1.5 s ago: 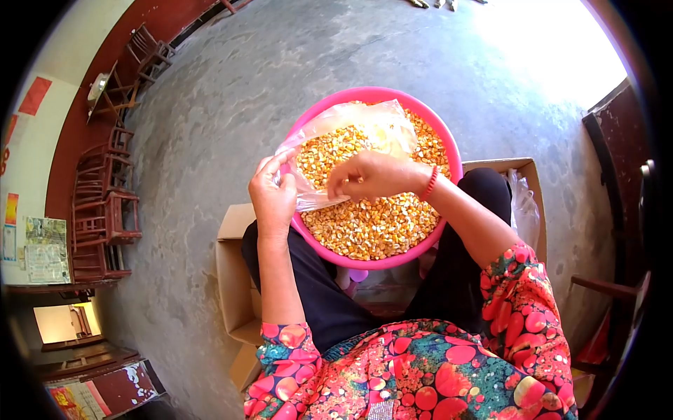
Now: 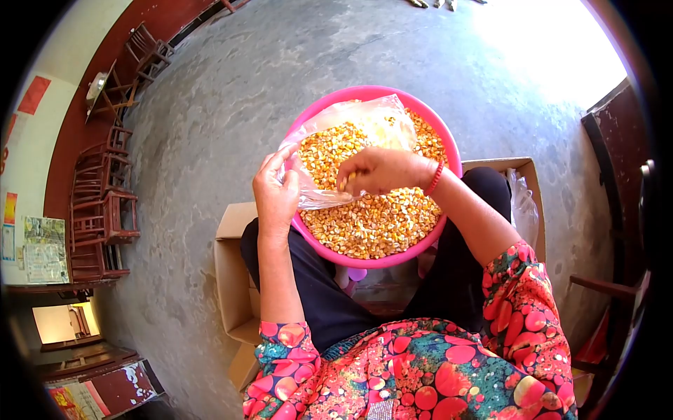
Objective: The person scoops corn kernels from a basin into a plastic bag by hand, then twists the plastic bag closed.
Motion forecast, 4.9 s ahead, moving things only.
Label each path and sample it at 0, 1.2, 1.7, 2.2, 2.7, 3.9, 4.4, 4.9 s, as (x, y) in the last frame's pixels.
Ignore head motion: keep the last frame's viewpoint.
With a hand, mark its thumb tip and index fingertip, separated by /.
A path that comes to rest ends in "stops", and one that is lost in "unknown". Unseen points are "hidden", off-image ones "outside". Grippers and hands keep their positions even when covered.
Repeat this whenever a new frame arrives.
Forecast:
left hand: (287, 172)/(295, 146) (291, 171)/(298, 145) (291, 172)/(298, 147) (293, 171)/(301, 146) (292, 169)/(299, 145) (293, 169)/(300, 146) (298, 171)/(302, 147) (313, 200)/(309, 169)
right hand: (348, 190)/(340, 191) (340, 235)/(328, 222) (344, 228)/(344, 228) (344, 160)/(339, 163) (347, 189)/(342, 191) (340, 212)/(337, 213) (369, 144)/(379, 151) (396, 117)/(409, 116)

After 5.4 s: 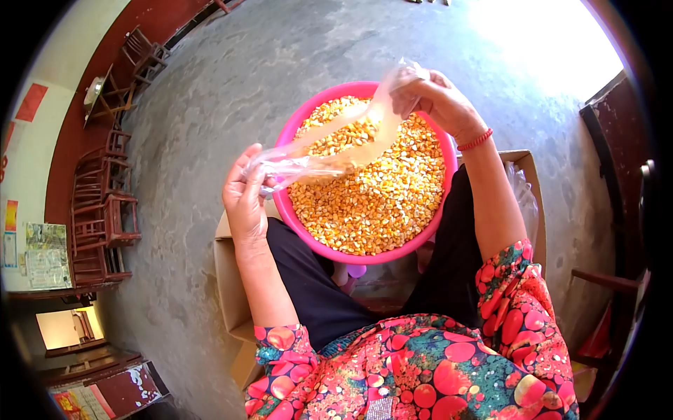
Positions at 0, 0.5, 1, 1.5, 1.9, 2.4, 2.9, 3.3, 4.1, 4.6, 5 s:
left hand: (260, 165)/(257, 146) (259, 157)/(261, 141) (263, 139)/(266, 130) (269, 128)/(284, 133) (284, 128)/(302, 137) (281, 128)/(300, 133) (290, 130)/(303, 123) (304, 141)/(301, 120) (292, 150)/(289, 117) (294, 149)/(292, 117) (298, 149)/(294, 117)
right hand: (410, 75)/(398, 87) (404, 105)/(375, 82) (383, 142)/(376, 130) (373, 140)/(376, 123) (386, 86)/(384, 101) (375, 92)/(370, 83) (362, 107)/(362, 82) (374, 108)/(367, 89) (339, 229)/(342, 220) (328, 226)/(338, 221) (321, 127)/(321, 132)

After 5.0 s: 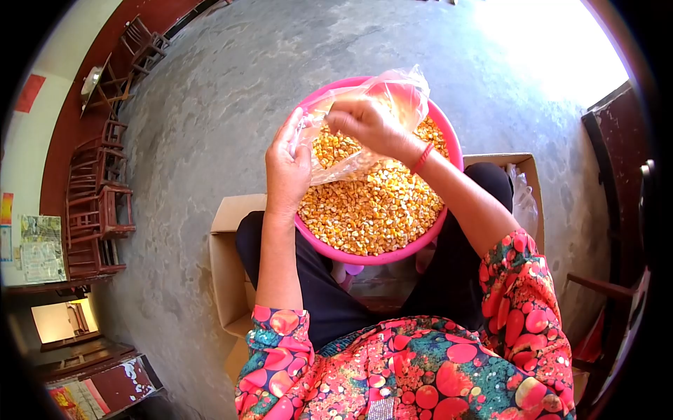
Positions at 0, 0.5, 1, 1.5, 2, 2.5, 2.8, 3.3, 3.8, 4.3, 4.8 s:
clear plastic bag: (355, 136) (353, 122) (359, 128) (359, 129) (359, 128) (355, 133) (354, 133) (358, 129) (356, 128) (357, 128) (353, 134)
left hand: (302, 143)/(300, 110) (299, 144)/(296, 110) (298, 144)/(297, 109) (299, 145)/(297, 110) (300, 147)/(300, 113) (306, 146)/(303, 111) (305, 144)/(299, 111) (303, 145)/(298, 111) (305, 137)/(289, 110) (299, 138)/(300, 109) (302, 141)/(312, 121)
right hand: (328, 121)/(328, 126) (340, 143)/(341, 149) (332, 225)/(318, 217) (336, 223)/(340, 216) (317, 215)/(325, 209) (361, 82)/(353, 100) (352, 100)/(349, 115) (329, 227)/(312, 224) (333, 223)/(336, 220) (321, 230)/(335, 223) (339, 100)/(332, 108)

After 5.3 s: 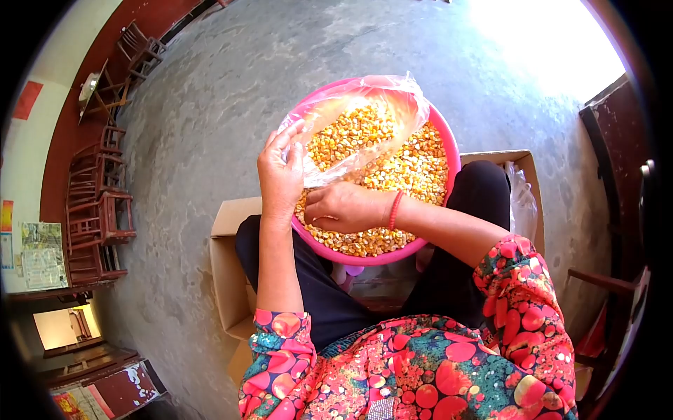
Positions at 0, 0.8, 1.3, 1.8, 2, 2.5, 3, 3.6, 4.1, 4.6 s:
clear plastic bag: (355, 130) (355, 132) (354, 131) (346, 139) (354, 128) (353, 131) (350, 135) (352, 129) (346, 141) (347, 137)
left hand: (294, 145)/(303, 123) (290, 143)/(291, 117) (288, 144)/(289, 114) (289, 143)/(291, 113) (289, 142)/(292, 113) (287, 145)/(290, 114) (285, 145)/(288, 114) (289, 144)/(291, 116) (293, 142)/(291, 116) (274, 147)/(276, 117)
right hand: (318, 226)/(310, 220) (331, 225)/(337, 220) (316, 204)/(323, 198) (327, 129)/(325, 123) (325, 147)/(321, 142) (319, 217)/(315, 211) (332, 229)/(338, 224) (312, 180)/(312, 175) (346, 116)/(342, 114) (393, 97)/(389, 87)

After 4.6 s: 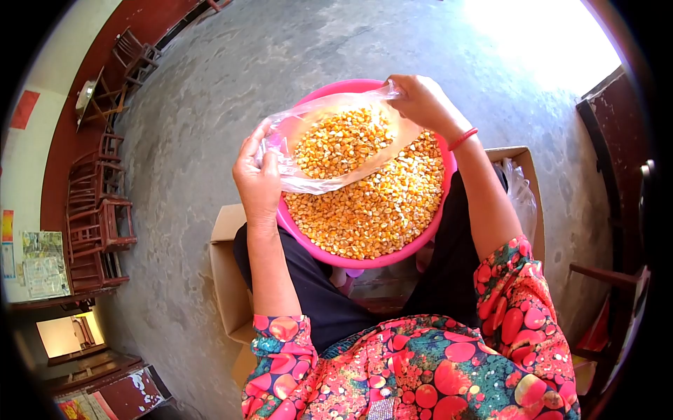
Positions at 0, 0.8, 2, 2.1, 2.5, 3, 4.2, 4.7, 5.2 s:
clear plastic bag: (341, 141) (345, 130) (343, 161) (349, 153) (358, 172) (331, 170) (324, 197) (339, 188) (313, 176)
left hand: (268, 153)/(269, 123) (250, 144)/(256, 124) (351, 194)/(298, 117) (358, 196)/(320, 128) (355, 169)/(337, 141) (309, 138)/(334, 139) (327, 207)/(319, 183) (347, 171)/(346, 163) (267, 138)/(291, 162)
right hand: (386, 98)/(382, 88) (421, 57)/(404, 15) (339, 149)/(299, 113) (337, 132)/(303, 99) (272, 279)/(240, 256) (365, 121)/(346, 93) (314, 215)/(302, 199) (326, 169)/(321, 161) (337, 198)/(321, 143)

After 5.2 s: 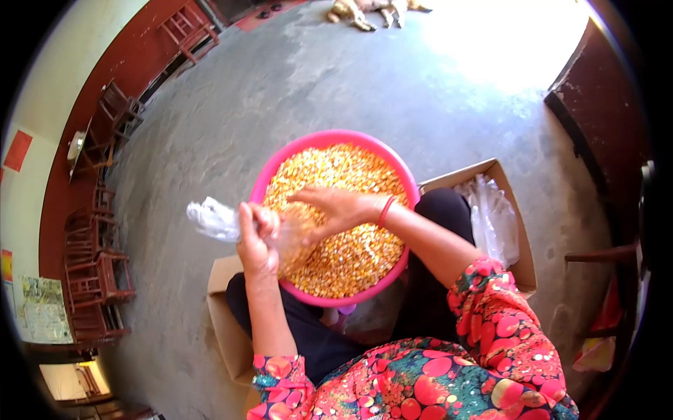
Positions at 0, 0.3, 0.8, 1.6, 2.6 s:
clear plastic bag: (284, 231) (296, 244) (311, 229) (312, 232) (326, 233)
left hand: (240, 204)/(262, 222) (251, 192)/(277, 213) (289, 247)/(263, 184) (327, 229)/(326, 226) (316, 216)/(322, 218)
right hand: (307, 247)/(289, 199) (301, 272)/(276, 223) (300, 226)/(292, 226) (301, 224)/(292, 211) (315, 192)/(306, 178)

